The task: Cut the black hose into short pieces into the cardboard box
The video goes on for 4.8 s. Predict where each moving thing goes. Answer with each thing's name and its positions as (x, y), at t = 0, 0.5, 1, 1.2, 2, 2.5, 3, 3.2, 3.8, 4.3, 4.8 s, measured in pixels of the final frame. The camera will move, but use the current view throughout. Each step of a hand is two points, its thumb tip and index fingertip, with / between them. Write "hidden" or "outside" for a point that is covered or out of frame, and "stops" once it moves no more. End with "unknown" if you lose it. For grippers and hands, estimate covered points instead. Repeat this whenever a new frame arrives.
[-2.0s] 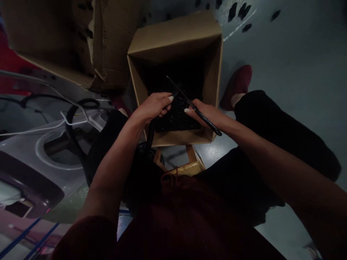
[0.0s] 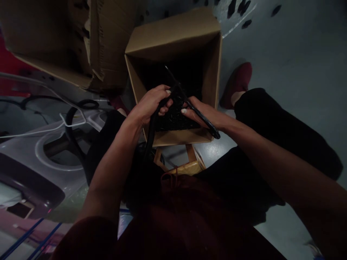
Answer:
large black scissors: (190, 103) (190, 105) (192, 109) (192, 104) (205, 79) (213, 74) (194, 94) (191, 98) (189, 100) (191, 101) (193, 105)
long black hose: (151, 133) (153, 133) (154, 133) (155, 133) (162, 138) (165, 140) (148, 130) (148, 130) (148, 131) (150, 131) (152, 132)
left hand: (173, 94)/(173, 92) (173, 92)/(170, 93) (173, 93)/(172, 95) (177, 90)/(176, 91) (179, 112)/(183, 97) (192, 111)/(192, 109) (167, 81)/(167, 86) (169, 81)/(168, 86) (174, 85)/(170, 91) (178, 86)/(170, 94) (177, 88)/(171, 95)
right hand: (180, 112)/(182, 108) (183, 110)/(185, 110) (184, 113)/(187, 114) (184, 110)/(190, 109) (189, 94)/(193, 89) (195, 93)/(202, 82) (181, 105)/(186, 98) (178, 111)/(184, 103) (177, 112)/(182, 104) (181, 108)/(185, 105) (184, 108)/(188, 111)

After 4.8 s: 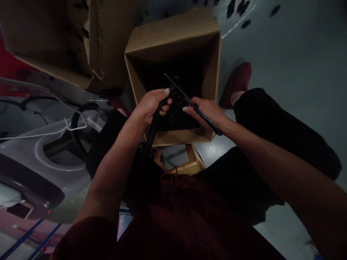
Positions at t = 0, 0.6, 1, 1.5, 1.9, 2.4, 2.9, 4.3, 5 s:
large black scissors: (192, 105) (198, 90) (201, 88) (211, 76) (196, 90) (190, 101) (191, 99) (193, 105) (191, 107)
long black hose: (152, 132) (156, 132) (164, 139) (167, 142) (151, 131) stops
left hand: (176, 88)/(170, 95) (177, 97)/(180, 97) (189, 105)/(192, 100) (189, 106)/(194, 104) (168, 79)/(170, 81) (167, 78)/(169, 79) (169, 80)/(172, 82) (173, 89)/(168, 95) (166, 87)/(164, 89)
right hand: (184, 108)/(188, 111) (185, 96)/(188, 98) (188, 102)/(192, 94) (196, 92)/(202, 83) (184, 101)/(190, 97) (179, 112)/(185, 106) (179, 110)/(185, 105) (188, 110)/(190, 113) (182, 110)/(186, 114)

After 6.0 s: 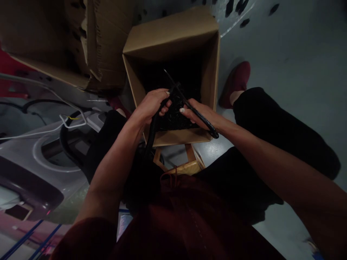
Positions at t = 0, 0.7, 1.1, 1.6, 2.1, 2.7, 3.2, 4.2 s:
large black scissors: (189, 105) (190, 107) (196, 96) (204, 76) (209, 73) (216, 61) (194, 92) (191, 96)
long black hose: (152, 133) (154, 133) (153, 131) (160, 137) (164, 138) (163, 134) (150, 127) (152, 128)
left hand: (174, 96)/(172, 96) (170, 96)/(171, 96) (172, 88)/(172, 88) (179, 101)/(185, 90) (191, 101)/(196, 97) (188, 94)/(190, 94) (164, 70)/(166, 75) (171, 78)/(170, 83)
right hand: (178, 111)/(183, 111) (182, 111)/(187, 116) (184, 102)/(190, 104) (187, 92)/(193, 85) (191, 87)/(196, 79) (197, 76)/(202, 68) (180, 107)/(187, 99) (181, 109)/(184, 101)

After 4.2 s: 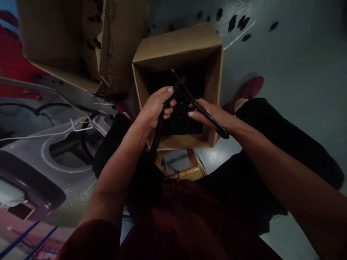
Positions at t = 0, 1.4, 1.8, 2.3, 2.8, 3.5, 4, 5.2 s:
large black scissors: (196, 104) (201, 116) (206, 123) (205, 181) (197, 192) (187, 189) (187, 181) (188, 173)
long black hose: (158, 133) (159, 137) (161, 160) (156, 219) (151, 212) (152, 214) (156, 202) (152, 197)
left hand: (178, 87)/(177, 91) (175, 99)/(173, 101) (182, 124)/(189, 99) (170, 209)/(172, 189) (155, 206)/(159, 190) (161, 213)/(169, 195) (167, 192)/(171, 187) (160, 187)/(161, 179)
right hand: (186, 115)/(188, 108) (194, 120)/(199, 119) (197, 127)/(205, 133) (195, 193)/(195, 173) (186, 204)/(191, 183) (176, 203)/(183, 177) (181, 190)/(182, 177) (180, 181)/(182, 168)

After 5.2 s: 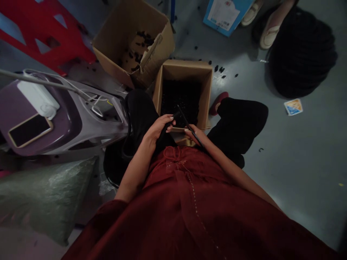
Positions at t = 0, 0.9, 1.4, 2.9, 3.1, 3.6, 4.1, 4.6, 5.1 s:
large black scissors: (190, 127) (187, 128) (187, 127) (191, 114) (195, 112) (191, 129) stops
long black hose: (164, 133) (164, 132) (164, 132) (167, 136) (174, 127) (163, 131) (164, 133) stops
left hand: (174, 119)/(175, 117) (176, 119)/(175, 118) (176, 119)/(175, 119) (178, 125)/(181, 124) (178, 130)/(181, 127) (172, 116)/(174, 112) (175, 118)/(177, 113) (176, 121)/(179, 115) (175, 118)/(177, 114)
right hand: (184, 130)/(185, 128) (180, 133)/(181, 126) (182, 130)/(183, 130) (183, 120)/(186, 115) (185, 118)/(190, 113) (185, 134)/(187, 132) (184, 132)/(185, 129) stops

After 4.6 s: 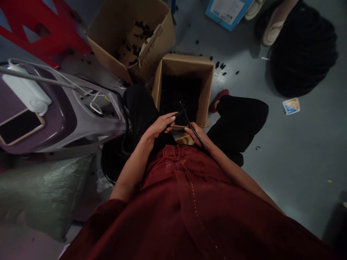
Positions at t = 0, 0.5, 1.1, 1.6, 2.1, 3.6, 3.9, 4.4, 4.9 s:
large black scissors: (191, 126) (190, 126) (192, 120) (193, 128) (189, 128) (192, 123) (196, 117) (205, 111) (196, 122)
long black hose: (164, 132) (163, 131) (163, 130) (162, 129) (163, 130) (164, 130) (168, 133) (179, 127) (166, 127)
left hand: (176, 118)/(179, 113) (175, 115)/(177, 112) (172, 117)/(176, 112) (171, 116)/(171, 115) (172, 118)/(174, 116) (175, 119)/(176, 116) (179, 124)/(182, 123) (184, 130)/(187, 123) (173, 116)/(175, 111)
right hand: (184, 128)/(186, 129) (184, 127)/(186, 129) (187, 121)/(187, 125) (187, 130)/(186, 128) (183, 131)/(184, 127) (187, 125)/(187, 128) (187, 122)/(189, 119) (193, 115)/(197, 111) (189, 126)/(191, 125)

